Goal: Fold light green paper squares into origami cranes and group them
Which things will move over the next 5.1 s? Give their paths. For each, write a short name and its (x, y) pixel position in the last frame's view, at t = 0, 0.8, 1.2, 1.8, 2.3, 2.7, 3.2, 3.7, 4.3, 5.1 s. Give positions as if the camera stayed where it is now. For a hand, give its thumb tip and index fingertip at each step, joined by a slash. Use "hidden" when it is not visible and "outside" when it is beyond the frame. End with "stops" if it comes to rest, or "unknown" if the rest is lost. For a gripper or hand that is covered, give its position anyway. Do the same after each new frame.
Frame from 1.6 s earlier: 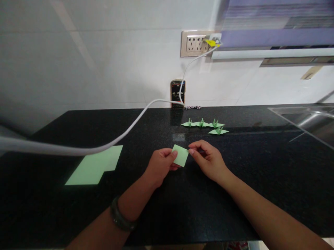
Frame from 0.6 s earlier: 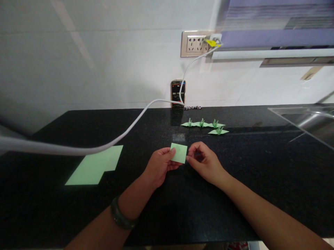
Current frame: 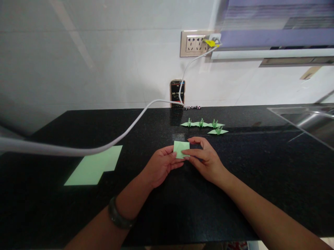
folded light green paper square: (182, 150) (184, 152) (184, 153) (183, 154) (183, 154) (183, 155) (187, 155) (189, 153) (186, 152) (190, 157)
left hand: (180, 153)/(185, 147) (182, 155)/(188, 149) (181, 152)/(187, 160) (186, 159)/(188, 162) (185, 158)/(186, 165) (185, 157)/(187, 164) (182, 152)/(185, 162) (187, 166)/(192, 163) (185, 158)/(185, 162) (186, 161)/(185, 169)
right hand: (189, 157)/(182, 153) (189, 153)/(188, 155) (190, 154)/(189, 157) (189, 156)/(189, 158) (189, 155)/(189, 155) (187, 154)/(187, 146) (188, 152)/(190, 157) (190, 151)/(191, 156) (185, 158)/(182, 156) (186, 157)/(190, 158)

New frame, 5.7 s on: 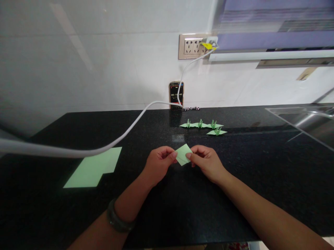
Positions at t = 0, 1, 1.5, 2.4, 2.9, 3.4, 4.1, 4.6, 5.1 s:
left hand: (178, 153)/(178, 157) (176, 150)/(180, 154) (174, 149)/(177, 149) (179, 155)/(183, 150) (183, 156)/(186, 150) (185, 160)/(187, 156) (186, 161)/(189, 158) (184, 158)/(186, 159) (179, 154)/(181, 150)
right hand: (187, 155)/(188, 157) (188, 162)/(180, 157) (187, 162)/(182, 158) (189, 156)/(184, 153) (190, 153)/(187, 153) (188, 155)/(186, 155) (189, 154)/(187, 155) (188, 155)/(190, 140) (185, 158)/(185, 154)

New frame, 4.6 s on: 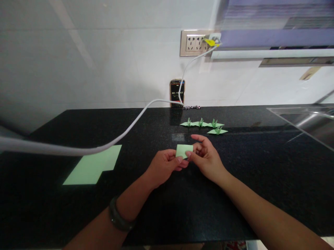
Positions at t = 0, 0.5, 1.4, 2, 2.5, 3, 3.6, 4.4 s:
folded light green paper square: (184, 152) (184, 151) (184, 153) (184, 154) (184, 152) (182, 156) (180, 154) (179, 157)
left hand: (185, 157)/(186, 157) (179, 152)/(181, 149) (178, 152)/(182, 150) (177, 150)/(182, 150) (183, 154)/(182, 153) (176, 148)/(175, 161) (177, 150)/(181, 151) (178, 150)/(182, 149)
right hand: (188, 154)/(191, 139) (185, 157)/(185, 152) (183, 160)/(186, 156) (182, 160)/(186, 158) (183, 158)/(187, 157) (181, 162)/(185, 160) (181, 160)/(183, 157) (189, 160)/(180, 152)

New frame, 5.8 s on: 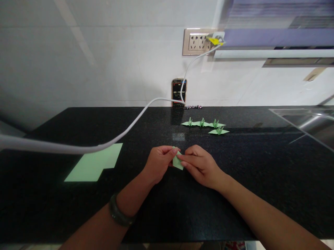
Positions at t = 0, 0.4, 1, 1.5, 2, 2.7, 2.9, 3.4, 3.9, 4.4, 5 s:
left hand: (179, 150)/(181, 152) (180, 151)/(182, 152) (181, 152)/(184, 154) (183, 155)/(183, 154) (183, 155)/(184, 157) (182, 153)/(184, 157) (184, 155)/(185, 158) (182, 153)/(184, 160) (182, 152)/(186, 154) (182, 153)/(184, 155) (182, 153)/(184, 156)
right hand: (185, 162)/(178, 158) (183, 158)/(183, 161) (183, 160)/(183, 163) (182, 160)/(185, 165) (182, 161)/(186, 165) (182, 161)/(185, 165) (182, 161)/(186, 165) (182, 162)/(185, 165) (185, 158)/(187, 162) stops

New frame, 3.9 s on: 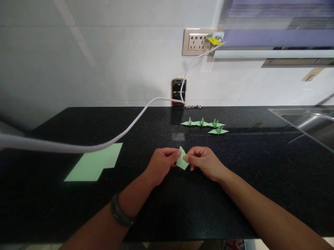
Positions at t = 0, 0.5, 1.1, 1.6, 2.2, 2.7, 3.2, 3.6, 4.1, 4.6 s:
folded light green paper square: (182, 159) (181, 160) (181, 161) (182, 162) (179, 158) (175, 155) (185, 168) (186, 167) (189, 161) (187, 162)
left hand: (182, 151)/(186, 153) (182, 152)/(184, 154) (182, 153)/(184, 156) (182, 154)/(185, 156) (177, 150)/(179, 151) (175, 148)/(176, 150) (187, 159)/(187, 163) (187, 159)/(184, 166) (185, 159)/(184, 165) (189, 162)/(190, 167)
right hand: (185, 158)/(187, 161) (183, 159)/(186, 163) (183, 157)/(185, 161) (185, 156)/(185, 160) (186, 159)/(186, 161) (188, 156)/(190, 161) (186, 155)/(188, 160) (187, 153)/(188, 157) (192, 147)/(193, 152) (190, 150)/(190, 154)

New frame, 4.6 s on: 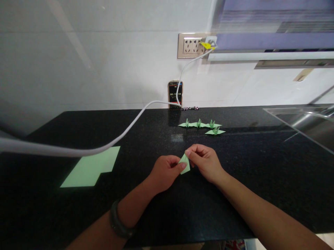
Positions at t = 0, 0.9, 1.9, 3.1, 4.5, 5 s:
folded light green paper square: (185, 164) (179, 158) (183, 164) (182, 158) (181, 160) (181, 163)
left hand: (186, 164)/(187, 169) (180, 153)/(184, 159) (182, 160)/(179, 158) (179, 156)/(179, 155) (181, 157)/(180, 159) (181, 159)/(182, 164)
right hand: (187, 152)/(187, 156) (184, 155)/(183, 152) (185, 158)/(185, 157) (184, 158)/(183, 159) (184, 155)/(183, 160) (183, 158)/(184, 163)

